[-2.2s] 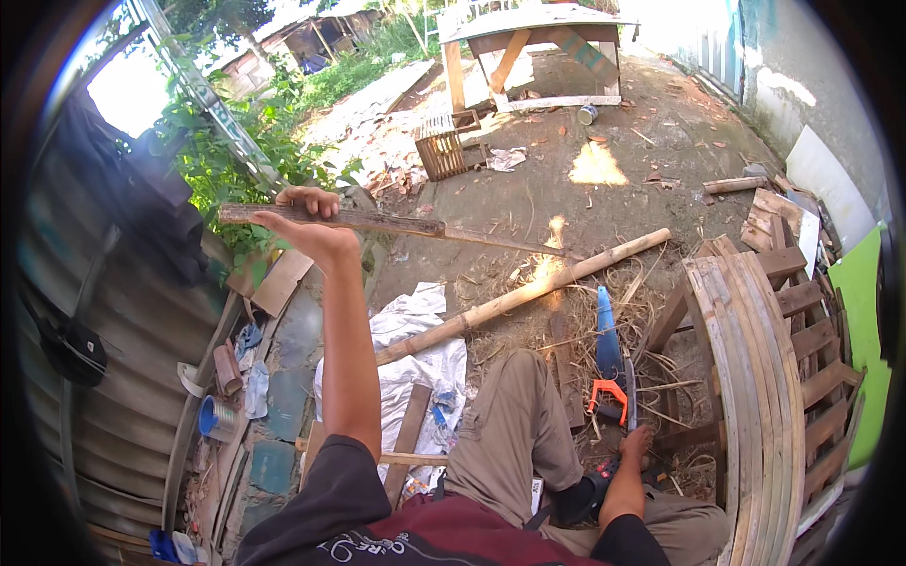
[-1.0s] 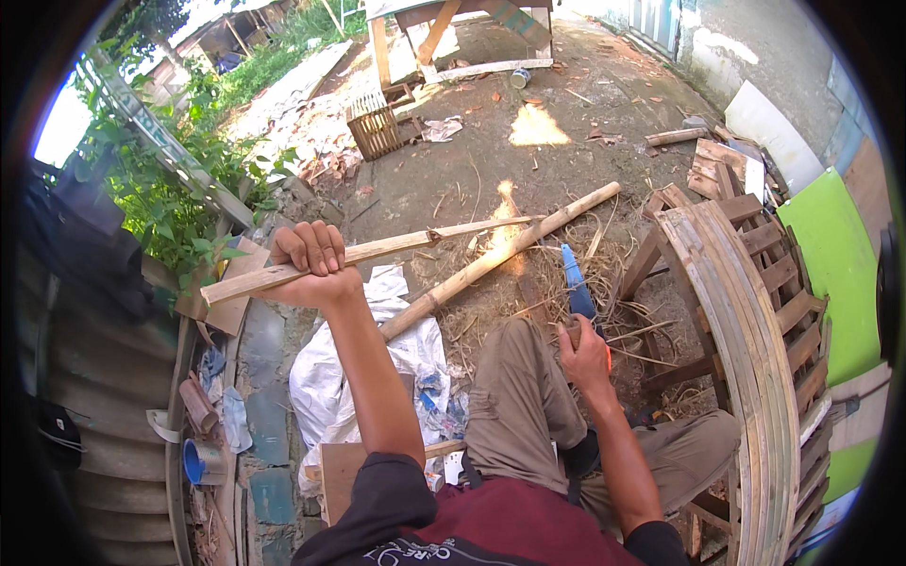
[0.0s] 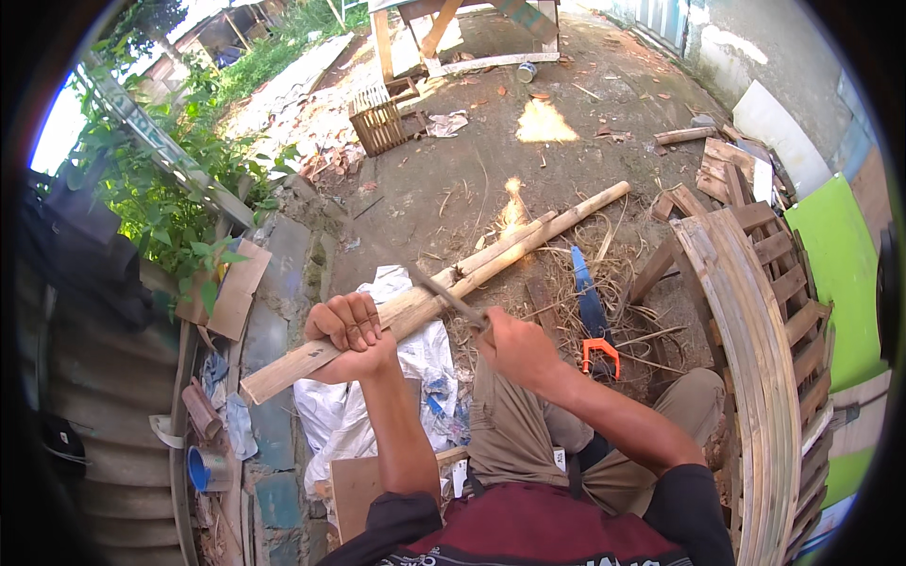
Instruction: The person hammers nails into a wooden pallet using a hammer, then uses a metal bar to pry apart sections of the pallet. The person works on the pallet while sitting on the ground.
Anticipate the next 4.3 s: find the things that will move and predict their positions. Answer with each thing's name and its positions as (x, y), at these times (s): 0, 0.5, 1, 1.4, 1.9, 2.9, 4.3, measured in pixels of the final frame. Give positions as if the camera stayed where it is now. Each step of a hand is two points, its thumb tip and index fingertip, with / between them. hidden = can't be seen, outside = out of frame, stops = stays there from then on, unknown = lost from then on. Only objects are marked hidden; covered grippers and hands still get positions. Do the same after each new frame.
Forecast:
split bamboo strip: (413, 299) (430, 296) (420, 291) (414, 284) (420, 287) (419, 303) (418, 128)
machete with wooden handle: (453, 301) (482, 292) (478, 293) (465, 276) (526, 255) (459, 276) (487, 169)
left hand: (274, 353)/(339, 344) (285, 372)/(360, 355) (269, 354)/(334, 342) (268, 362)/(328, 334) (279, 367)/(341, 327) (230, 393)/(305, 389) (124, 86)/(279, 49)
right hand: (483, 333)/(496, 320) (512, 318)/(523, 307) (513, 327)/(520, 314) (505, 326)/(509, 310) (533, 298)/(543, 295) (489, 327)/(501, 315) (512, 223)/(532, 219)

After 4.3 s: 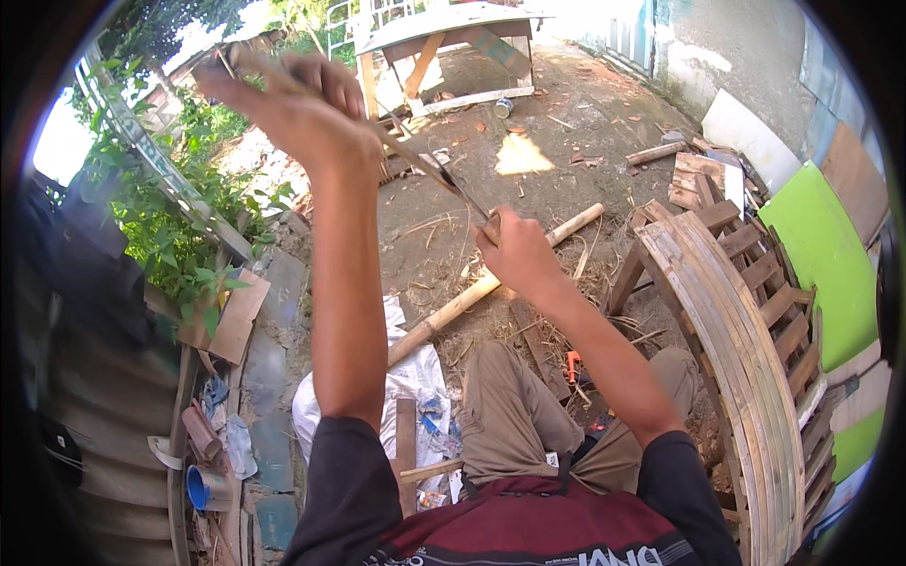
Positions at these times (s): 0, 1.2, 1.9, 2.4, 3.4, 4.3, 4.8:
split bamboo strip: (403, 153) (501, 90) (520, 124) (543, 141) (540, 144) (520, 113) (495, 87)
machete with wooden handle: (460, 191) (572, 72) (655, 43) (592, 122) (551, 172) (553, 173) (542, 132)
left hand: (195, 101)/(307, 94) outside outside unknown
right hand: (483, 235)/(500, 231) (537, 159)/(547, 168) (582, 146)/(592, 154) (560, 181)/(572, 193) (539, 208)/(555, 220) (537, 213)/(543, 232) (534, 215)/(531, 235)

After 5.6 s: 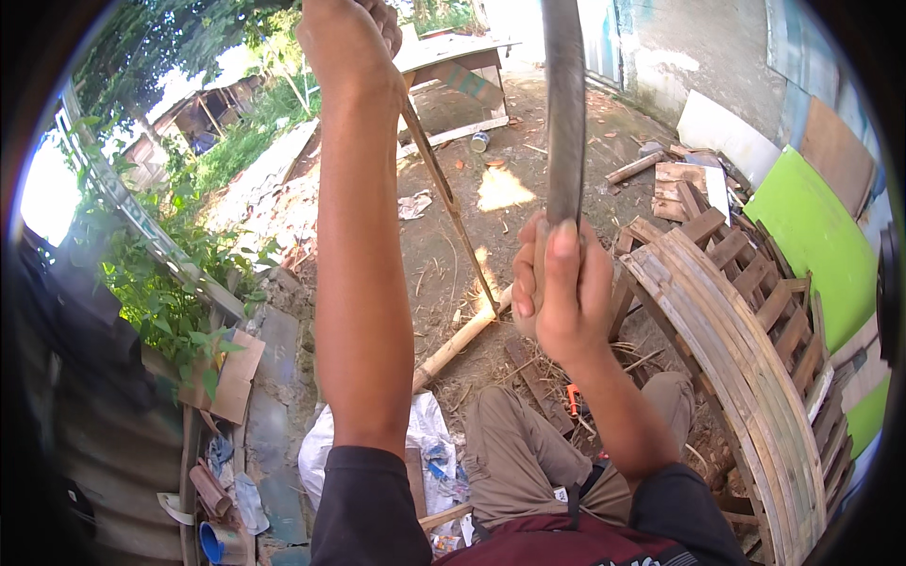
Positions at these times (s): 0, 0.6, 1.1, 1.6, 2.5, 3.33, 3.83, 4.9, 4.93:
split bamboo strip: (432, 167) (446, 169) (425, 173) (436, 164) (422, 165) (393, 186) (360, 244) (389, 269) (397, 271)
machete with wooden handle: (565, 120) (483, 205) (465, 186) (517, 126) (519, 179) (484, 194) (524, 350) (532, 377) (536, 372)
left hand: outside outside outside/(347, 31) outside/(352, 26) (258, 18)/(323, 49) (214, 68)/(283, 82) (210, 206)/(240, 176) (369, 202)/(376, 206) (377, 204)/(387, 213)
right hand: (531, 238)/(515, 275) (496, 286)/(503, 308) (493, 290)/(505, 301) (505, 270)/(507, 284) (519, 274)/(516, 294) (495, 302)/(498, 304) (535, 384)/(541, 399) (542, 397)/(549, 403) (542, 397)/(549, 402)

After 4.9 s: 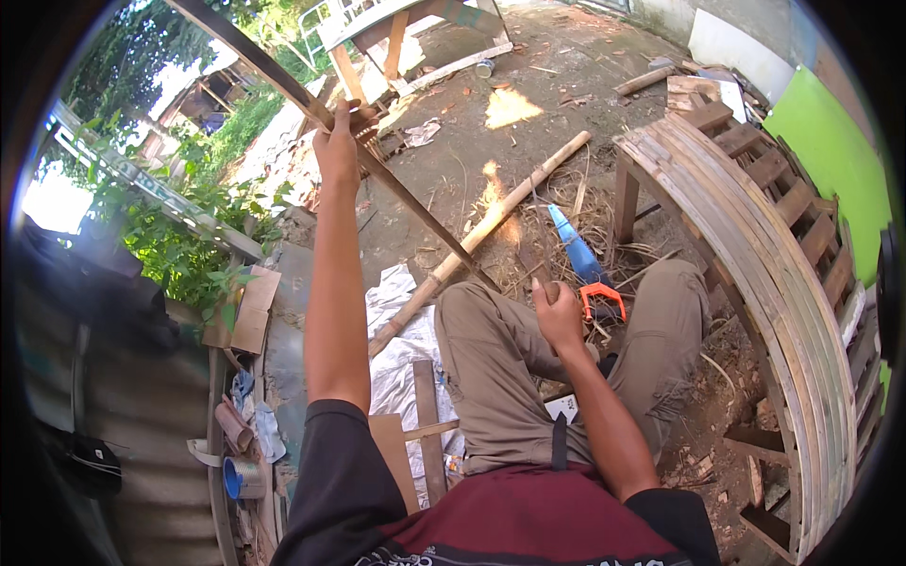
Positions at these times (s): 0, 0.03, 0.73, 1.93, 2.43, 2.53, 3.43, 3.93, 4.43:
split bamboo strip: (361, 153) (368, 153) (438, 185) (393, 208) (391, 220) (393, 222) (399, 225) (400, 222) (401, 215)
machete with wooden handle: (529, 262) (533, 255) (620, 245) (492, 249) (462, 269) (409, 272) (510, 272) (481, 268) (538, 283)
left hand: (331, 95)/(344, 102) (339, 96)/(355, 105) (319, 65)/(339, 88) (240, 172)/(296, 165) (235, 191)/(287, 180) (233, 195)/(286, 183) (232, 189)/(283, 183) (234, 186)/(286, 178) (240, 177)/(289, 173)
right hand: (540, 282)/(552, 293) (540, 281)/(551, 291) (583, 282)/(578, 298) (491, 297)/(498, 301) (479, 316)/(488, 313) (477, 316)/(486, 312) (522, 313)/(529, 311) (510, 316)/(515, 314) (539, 322)/(542, 321)

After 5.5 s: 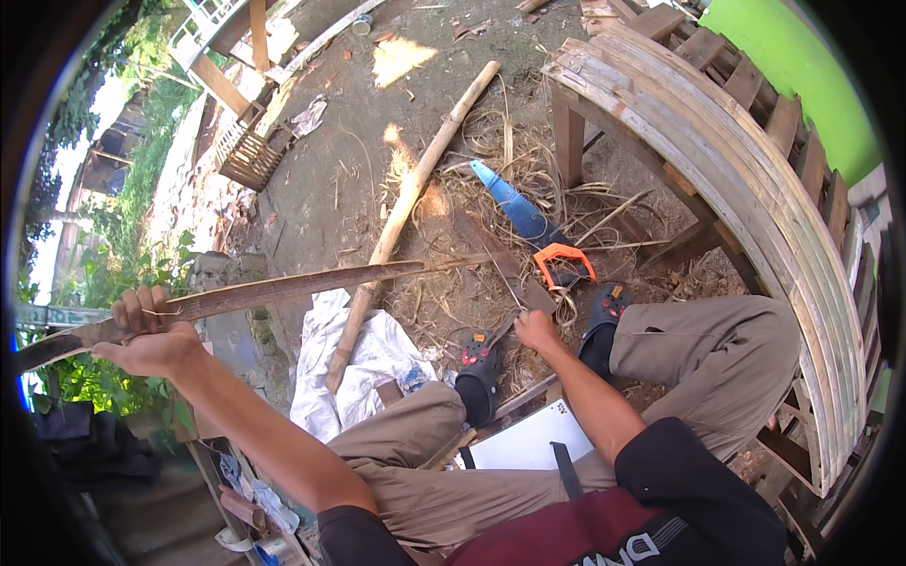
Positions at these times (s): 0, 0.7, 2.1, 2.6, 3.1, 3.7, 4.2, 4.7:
machete with wooden handle: (504, 280) (433, 279) (478, 279) (493, 282) (465, 265) (432, 270) (428, 275) (494, 270)
left hand: (92, 355)/(130, 322) (80, 364)/(122, 332) (87, 368)/(123, 335) (96, 373)/(128, 339) (89, 351)/(121, 291) (81, 338)/(126, 308) (85, 351)/(127, 314) (92, 300)/(119, 270)
right hand: (514, 327)/(520, 325) (487, 320)/(492, 316) (487, 318)/(494, 318) (517, 328)/(522, 327) (477, 313)/(486, 317) (451, 313)/(457, 312) (481, 311)/(486, 309) (500, 315)/(507, 318)

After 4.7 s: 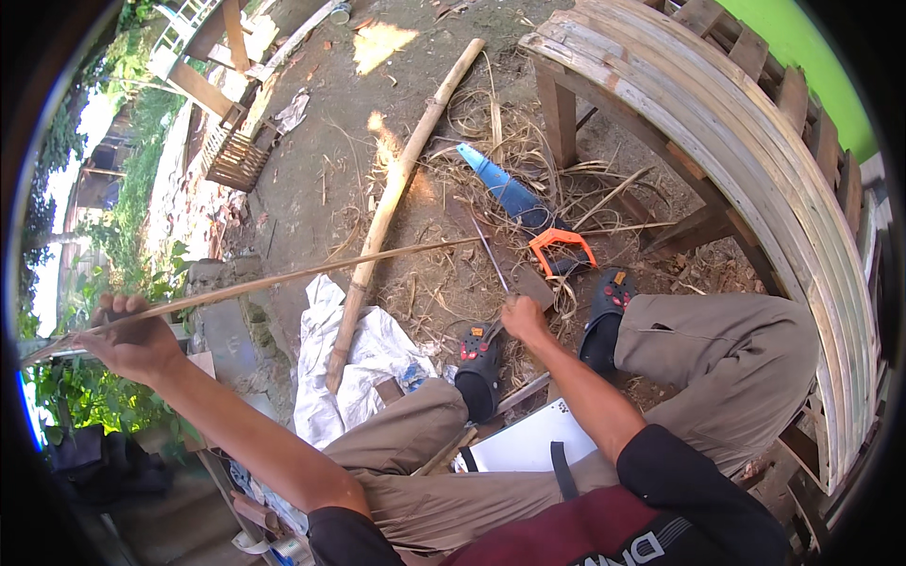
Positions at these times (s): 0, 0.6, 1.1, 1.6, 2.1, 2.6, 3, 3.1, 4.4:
split bamboo strip: (269, 282) (274, 286) (256, 294) (258, 310) (255, 305) (263, 313) (261, 313) (267, 310) (292, 278)
machete with wooden handle: (491, 258) (465, 264) (479, 249) (392, 277) (428, 253) (394, 278) (375, 267) (468, 260) (439, 251)
left hand: (82, 338)/(102, 303) (86, 324)/(108, 314) (85, 364)/(110, 344) (99, 395)/(121, 370) (97, 396)/(121, 368) (104, 402)/(130, 376) (106, 404)/(131, 378) (105, 405)/(131, 378) (95, 338)/(121, 326)
right hand: (499, 305)/(507, 307) (487, 302)/(497, 302) (492, 300)/(499, 299) (430, 326)/(442, 324) (448, 316)/(457, 311) (447, 319)/(455, 315) (447, 316)/(455, 311) (476, 305)/(486, 302) (463, 306)/(468, 305)

